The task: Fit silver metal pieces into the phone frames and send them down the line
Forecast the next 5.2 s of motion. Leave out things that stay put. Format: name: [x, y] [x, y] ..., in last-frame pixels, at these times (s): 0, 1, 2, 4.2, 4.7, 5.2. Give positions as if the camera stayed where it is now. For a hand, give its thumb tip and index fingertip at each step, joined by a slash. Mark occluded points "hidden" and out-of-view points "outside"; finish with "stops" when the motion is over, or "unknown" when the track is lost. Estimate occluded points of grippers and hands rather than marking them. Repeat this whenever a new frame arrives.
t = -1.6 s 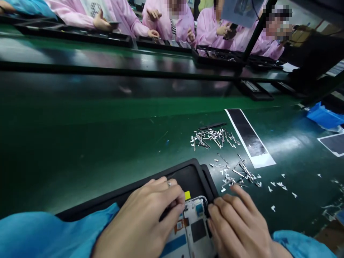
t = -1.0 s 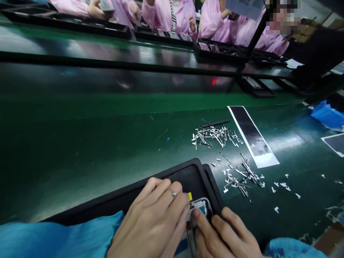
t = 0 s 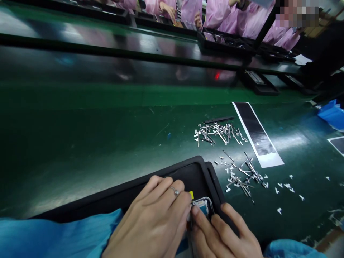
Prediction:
black tray with phone frame: [150, 222] [150, 222] [150, 222] [137, 242] hidden hidden
left hand: [177, 199]/[183, 222] [175, 199]/[185, 216] [176, 223]/[188, 214] [80, 216]/[99, 194] unknown
right hand: [211, 239]/[194, 229] [213, 230]/[199, 229] [209, 237]/[193, 231] unknown

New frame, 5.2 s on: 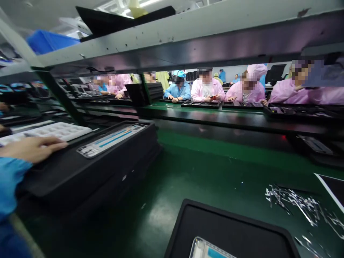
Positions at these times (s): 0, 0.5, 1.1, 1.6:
black tray with phone frame: [228, 237] outside outside outside

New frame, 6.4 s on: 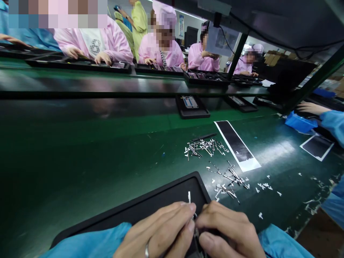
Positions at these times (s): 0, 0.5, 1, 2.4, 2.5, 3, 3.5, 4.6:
thin silver metal strip: [193, 214] [194, 220] [189, 215] [188, 214] [188, 214] [190, 213] [191, 212] [179, 218]
right hand: [201, 238]/[191, 238] [197, 224]/[199, 240] [195, 215]/[193, 228] [208, 230]/[194, 231] [206, 231]/[193, 231] [202, 234]/[191, 231] [200, 242]/[191, 240] [196, 254]/[184, 250]

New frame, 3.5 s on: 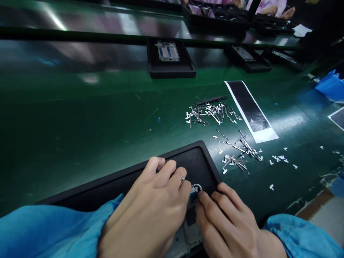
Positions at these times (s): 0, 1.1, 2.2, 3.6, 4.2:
thin silver metal strip: [195, 187] [181, 192] [180, 193] [166, 195] [166, 197]
left hand: [179, 192]/[185, 198] [166, 189]/[176, 200] [165, 213]/[182, 204] [150, 191]/[161, 203] [152, 191]/[157, 202]
right hand: [208, 222]/[196, 215] [201, 229]/[188, 220] [200, 228]/[186, 217] [178, 215]/[176, 214] [176, 219]/[174, 216]

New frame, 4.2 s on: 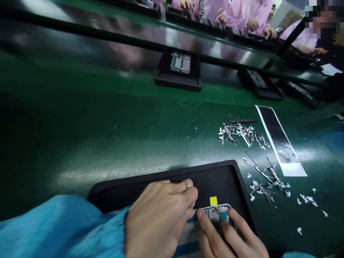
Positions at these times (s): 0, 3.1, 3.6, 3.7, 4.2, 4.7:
thin silver metal strip: hidden hidden hidden [262, 171] [269, 177] [286, 175]
right hand: [211, 237]/[201, 232] [270, 178]/[266, 174] [269, 183]/[269, 190] [271, 181]/[270, 187] [276, 185]/[274, 192] [300, 179]/[296, 186]

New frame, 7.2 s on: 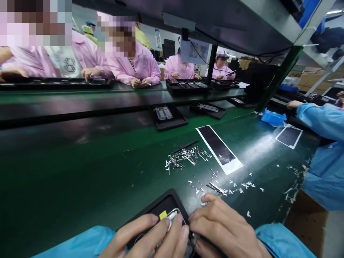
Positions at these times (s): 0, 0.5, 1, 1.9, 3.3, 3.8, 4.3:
thin silver metal strip: [190, 234] [188, 250] [172, 232] [161, 217] [159, 219] stops
right hand: [197, 238]/[186, 235] [195, 242]/[187, 250] [186, 234]/[178, 253] [178, 228]/[169, 230] [173, 241]/[167, 246] [174, 237]/[169, 246] [170, 236]/[166, 241]

